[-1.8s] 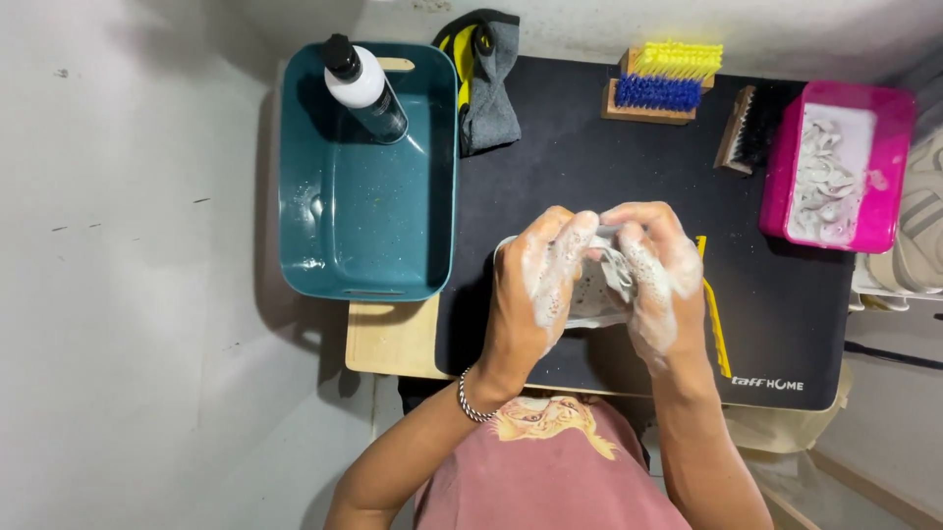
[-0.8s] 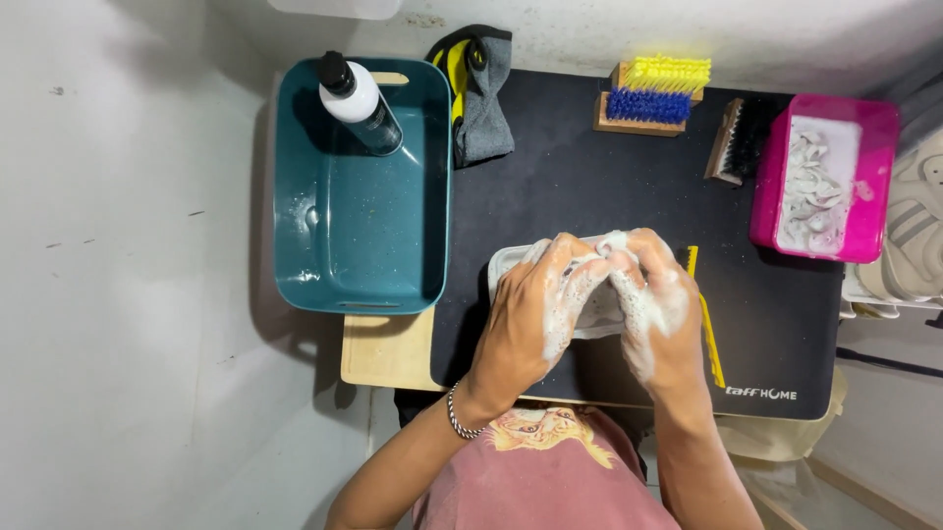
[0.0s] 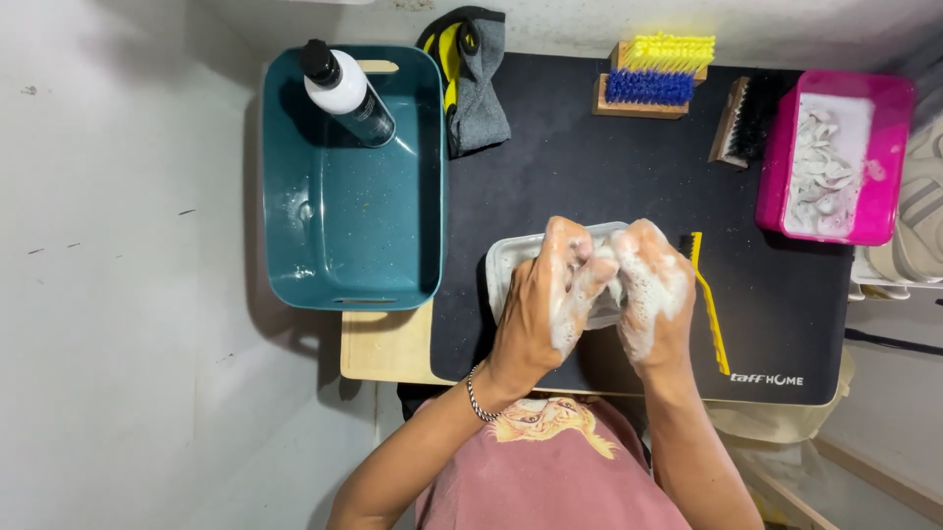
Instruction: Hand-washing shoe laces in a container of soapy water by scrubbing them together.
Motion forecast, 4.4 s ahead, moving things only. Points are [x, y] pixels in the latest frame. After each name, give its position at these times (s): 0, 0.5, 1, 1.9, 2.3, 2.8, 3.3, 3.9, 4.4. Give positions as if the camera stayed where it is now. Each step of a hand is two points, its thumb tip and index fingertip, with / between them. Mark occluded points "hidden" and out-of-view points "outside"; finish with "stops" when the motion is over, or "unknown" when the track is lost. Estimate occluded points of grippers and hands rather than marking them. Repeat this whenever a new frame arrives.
bunch of soapy white shoelaces: [610, 265] [601, 281] [608, 285] [618, 288] [603, 259] [630, 251] [642, 251] [579, 258] [600, 254]
left hand: [606, 260]/[586, 257] [643, 297]/[603, 272] [619, 279]/[591, 283] [615, 277]/[615, 261] [602, 306]/[587, 262] [615, 297]/[613, 259] [636, 287]/[635, 253] [555, 209]/[583, 231] [560, 249]/[566, 247]
right hand: [625, 244]/[605, 269] [653, 244]/[618, 265] [613, 258]/[623, 256] [651, 216]/[590, 229] [630, 246]/[603, 258] [665, 241]/[630, 259] [727, 238]/[665, 240] [566, 269]/[577, 243] [600, 258]/[602, 242]

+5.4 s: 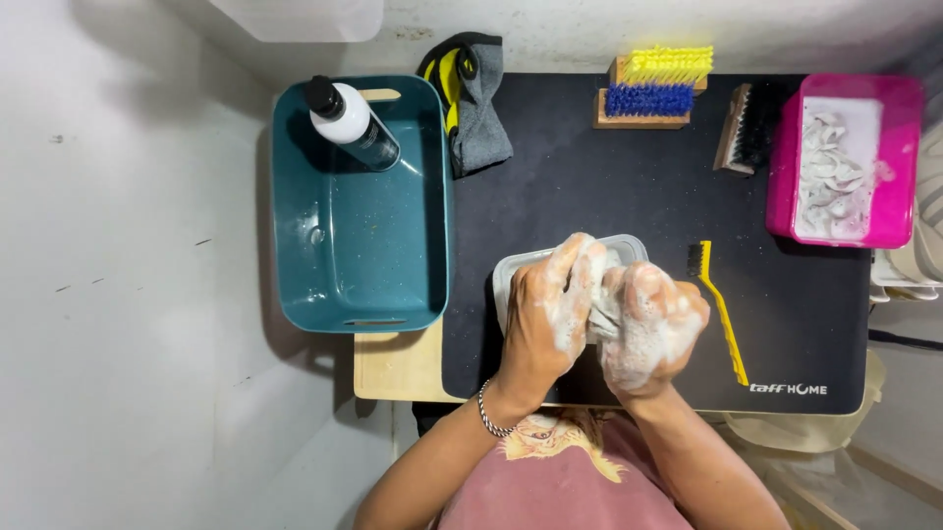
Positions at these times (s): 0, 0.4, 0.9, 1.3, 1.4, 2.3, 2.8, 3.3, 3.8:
bunch of soapy white shoelaces: [606, 309] [617, 292] [626, 283] [633, 291] [631, 293] [619, 302] [600, 313] [602, 277] [600, 306]
left hand: [591, 280]/[583, 237] [607, 306]/[594, 313] [617, 322]/[597, 337] [601, 332]/[600, 302] [603, 324]/[596, 305] [590, 402]/[591, 293] [593, 327]/[560, 274] [595, 331]/[571, 293] [593, 310]/[573, 310]
right hand: [635, 275]/[641, 330] [647, 224]/[614, 257] [655, 218]/[642, 269] [667, 241]/[616, 280] [655, 237]/[637, 264] [648, 257]/[617, 280] [630, 273]/[599, 293] [595, 265]/[609, 287] [588, 319]/[594, 342]

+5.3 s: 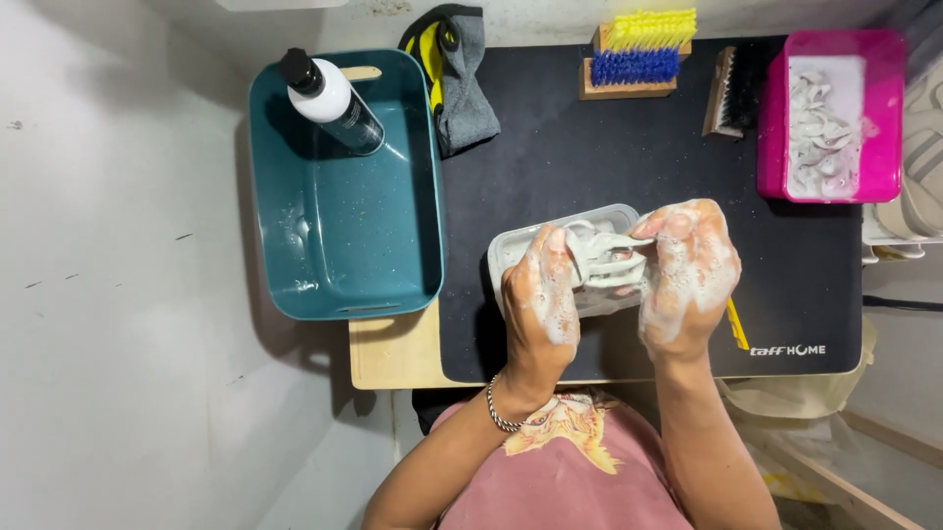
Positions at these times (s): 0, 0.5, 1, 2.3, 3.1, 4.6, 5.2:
bunch of soapy white shoelaces: [606, 256] [607, 250] [624, 272] [616, 262] [624, 246] [603, 248] [598, 240]
left hand: [566, 279]/[538, 243] [567, 252]/[571, 247] [599, 299]/[577, 253] [638, 259]/[610, 274] [611, 257]/[593, 308] [568, 254]/[559, 215] [614, 254]/[585, 240]
right hand: [678, 224]/[638, 232] [640, 233]/[617, 259] [682, 227]/[603, 193] [617, 217]/[625, 232] [639, 189]/[632, 244] [655, 208]/[589, 198] [622, 242]/[596, 250]

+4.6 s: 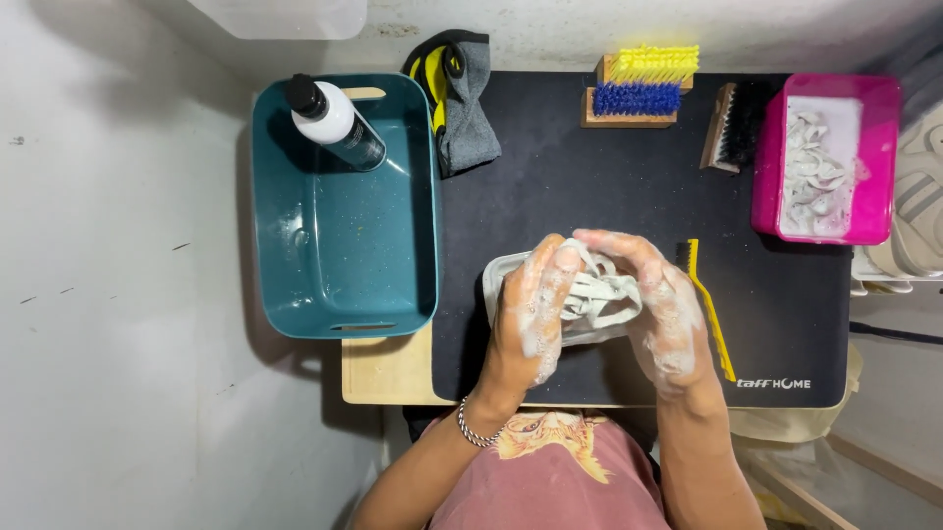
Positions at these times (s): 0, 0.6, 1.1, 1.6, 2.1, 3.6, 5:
bunch of soapy white shoelaces: [597, 291] [593, 284] [609, 262] [612, 316] [596, 301] [611, 285] [628, 317]
left hand: [563, 296]/[555, 256] [606, 305]/[580, 282] [589, 257]/[573, 287] [601, 278]/[583, 286] [594, 264]/[584, 312] [534, 271]/[564, 259] [568, 288]/[609, 251]
right hand: [649, 259]/[585, 240] [616, 285]/[590, 291] [594, 281]/[598, 259] [621, 318]/[607, 354] [609, 292]/[605, 281] [640, 242]/[620, 302] [606, 277]/[605, 312]

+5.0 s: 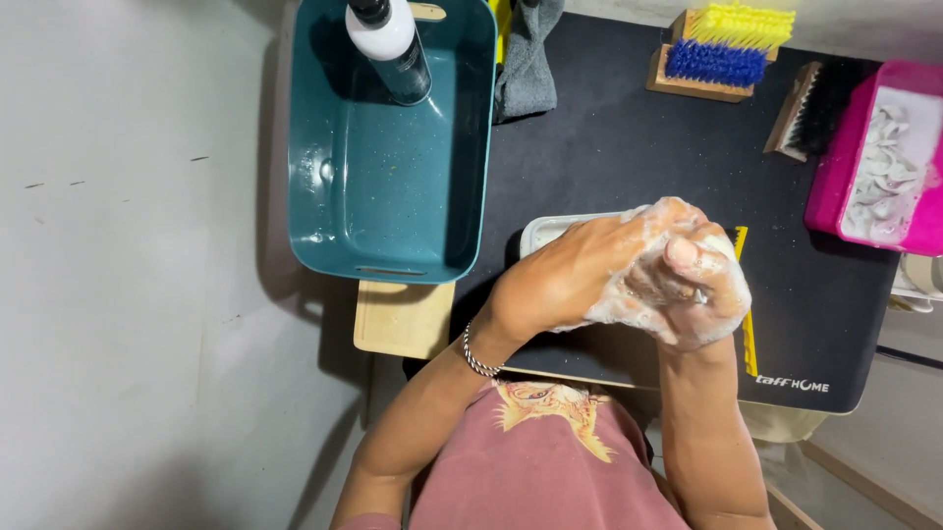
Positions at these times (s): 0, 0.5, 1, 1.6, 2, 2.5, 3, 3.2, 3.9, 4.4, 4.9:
bunch of soapy white shoelaces: [693, 290] [731, 274] [717, 282] [677, 260] [651, 254] [646, 292] [649, 264] [674, 262] [678, 256] [673, 262] [615, 253]
left hand: [629, 252]/[683, 217] [617, 287]/[634, 250] [587, 291]/[610, 248] [614, 297]/[607, 251] [629, 266]/[641, 234] [623, 296]/[630, 286] [663, 271]/[666, 279] [656, 283]/[707, 231] [668, 276]/[646, 267] [663, 280]/[657, 267] [626, 265]/[593, 236]
right hand: [671, 245]/[668, 282] [754, 228]/[723, 245] [747, 228]/[721, 301] [729, 228]/[693, 229] [664, 264]/[654, 203] [646, 333]/[600, 243] [663, 200]/[604, 230] [721, 183]/[635, 217] [717, 193]/[691, 224] [756, 225]/[654, 181] [633, 233]/[601, 219]

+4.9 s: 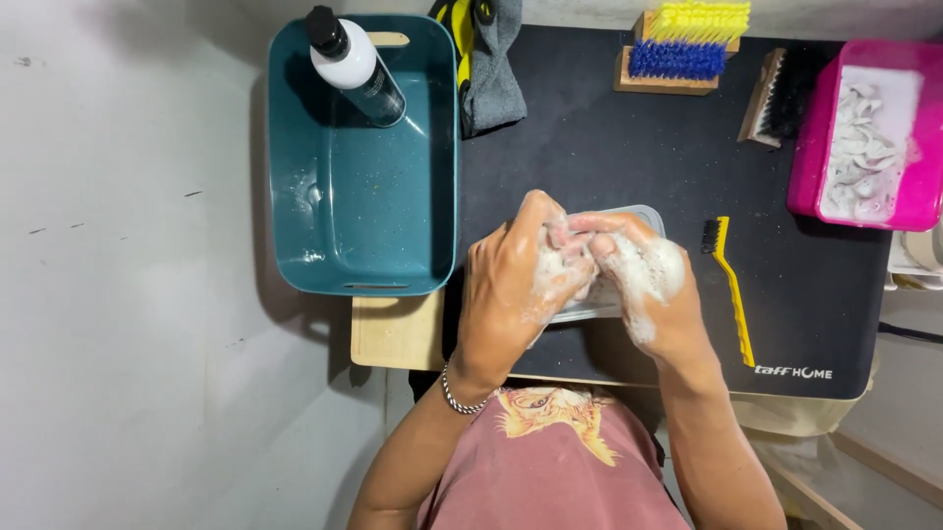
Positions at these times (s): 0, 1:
bunch of soapy white shoelaces: [581, 253] [608, 269]
left hand: [592, 263]/[555, 238] [654, 268]/[668, 254]
right hand: [596, 233]/[568, 221] [614, 255]/[592, 301]

